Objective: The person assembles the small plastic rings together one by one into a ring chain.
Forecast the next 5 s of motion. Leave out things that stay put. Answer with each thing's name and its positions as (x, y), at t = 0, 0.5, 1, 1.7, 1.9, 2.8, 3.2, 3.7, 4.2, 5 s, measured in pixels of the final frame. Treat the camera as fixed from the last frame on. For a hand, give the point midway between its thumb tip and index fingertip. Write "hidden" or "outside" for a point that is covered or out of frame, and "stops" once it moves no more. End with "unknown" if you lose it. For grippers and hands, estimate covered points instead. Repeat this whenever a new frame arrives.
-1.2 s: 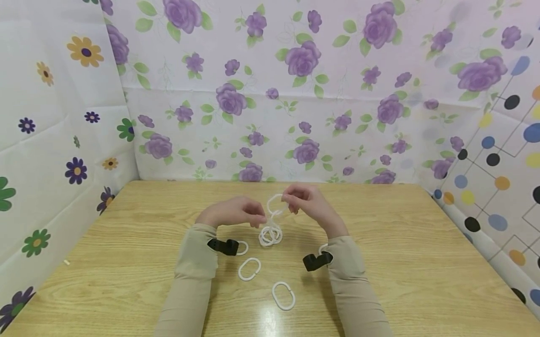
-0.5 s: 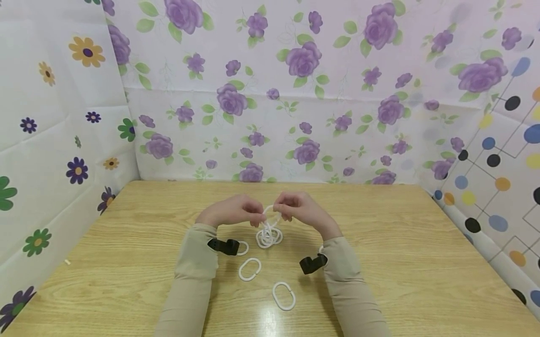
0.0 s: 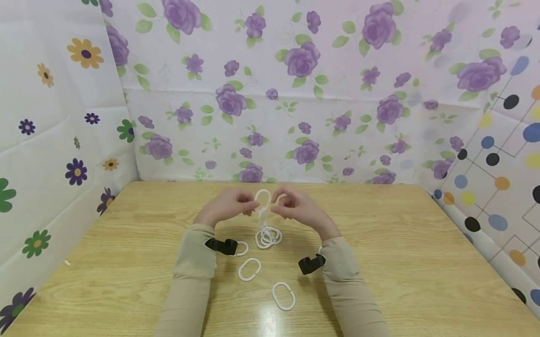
white plastic ring: (249, 269) (251, 267) (253, 263) (254, 239) (259, 221) (278, 202) (277, 217) (272, 220) (274, 213) (278, 208)
right hand: (268, 206) (258, 262) (262, 262) (262, 231) (268, 220) (284, 203) (278, 211) (274, 213) (278, 208) (280, 199)

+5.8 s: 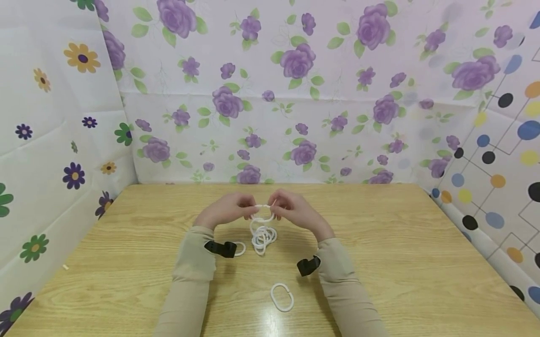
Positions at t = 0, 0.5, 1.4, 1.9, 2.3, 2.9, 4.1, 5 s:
white plastic ring: (263, 213) (257, 205) (254, 203) (255, 203) (257, 207) (263, 209) stops
white plastic ring: (282, 297) (282, 297) (277, 282) (261, 252) (262, 204) (269, 196) (270, 201) (270, 203)
left hand: (254, 211) (248, 203) (245, 202) (246, 203) (250, 205) (256, 207) stops
right hand: (267, 207) (272, 271) (272, 268) (264, 246) (267, 212) (270, 204) (267, 212) (266, 214)

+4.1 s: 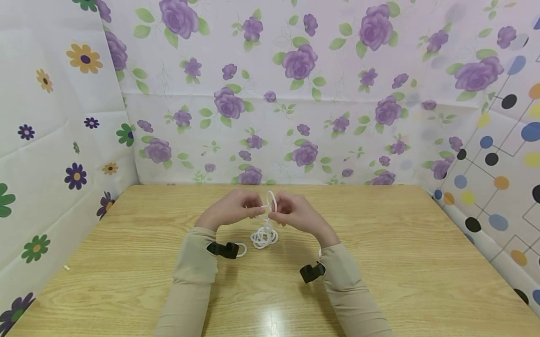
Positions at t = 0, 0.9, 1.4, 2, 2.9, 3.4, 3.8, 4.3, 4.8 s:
white plastic ring: (272, 202) (271, 204) (270, 207) (276, 211) (265, 209) (270, 211) (269, 215) stops
right hand: (268, 213) (268, 215) (270, 213) (277, 208) (268, 216) (272, 212) (272, 215) (312, 229) (327, 246)

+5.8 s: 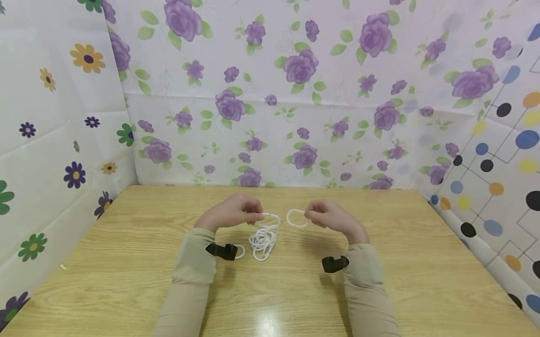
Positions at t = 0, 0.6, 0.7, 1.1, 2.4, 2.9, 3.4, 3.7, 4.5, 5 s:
white plastic ring: (298, 218) (286, 210) (284, 211) (280, 213) (278, 215) (278, 218) (277, 221) (276, 220) (272, 215) (270, 217)
right hand: (303, 215) (289, 212) (286, 214) (281, 218) (276, 224) (273, 227) (271, 225) (276, 217) stops

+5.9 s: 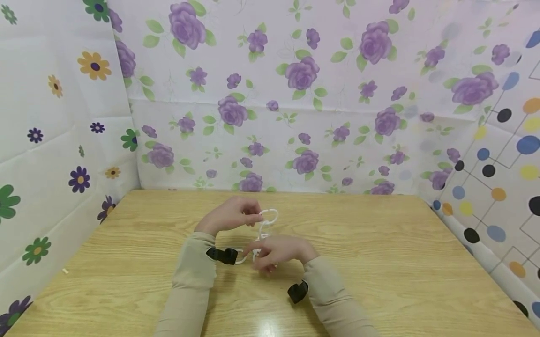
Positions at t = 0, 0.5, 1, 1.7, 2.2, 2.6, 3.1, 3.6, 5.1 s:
white plastic ring chain: (264, 234) (264, 236) (263, 235) (267, 247) stops
white plastic ring: (239, 256) (250, 273) (258, 274) (267, 234) (277, 231) (280, 231) (281, 235) (282, 239) (284, 224)
left hand: (259, 218) (259, 220) (259, 221) (261, 224) (262, 223) (262, 224) (265, 229) (269, 234) (261, 229)
right hand: (246, 260) (257, 272) (259, 261) (272, 227) (278, 223) (281, 223) (284, 226) (285, 229) (286, 222)

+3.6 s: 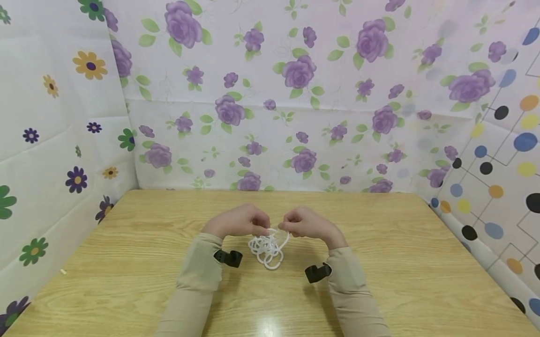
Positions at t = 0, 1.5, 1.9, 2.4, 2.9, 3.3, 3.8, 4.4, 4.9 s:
white plastic ring chain: (267, 249) (268, 247) (275, 242) (279, 243) (281, 247) (281, 247) (279, 248) (283, 246) (285, 244)
white plastic ring: (279, 238) (281, 223) (299, 208) (313, 199) (313, 199) (313, 199) (313, 200) (323, 195) (323, 195)
left hand: (266, 233) (259, 228) (246, 239) (264, 235) (255, 243) (254, 243) (250, 236) (245, 226) (246, 238)
right hand: (282, 228) (284, 221) (300, 206) (314, 197) (314, 197) (314, 198) (314, 198) (323, 193) (323, 193)

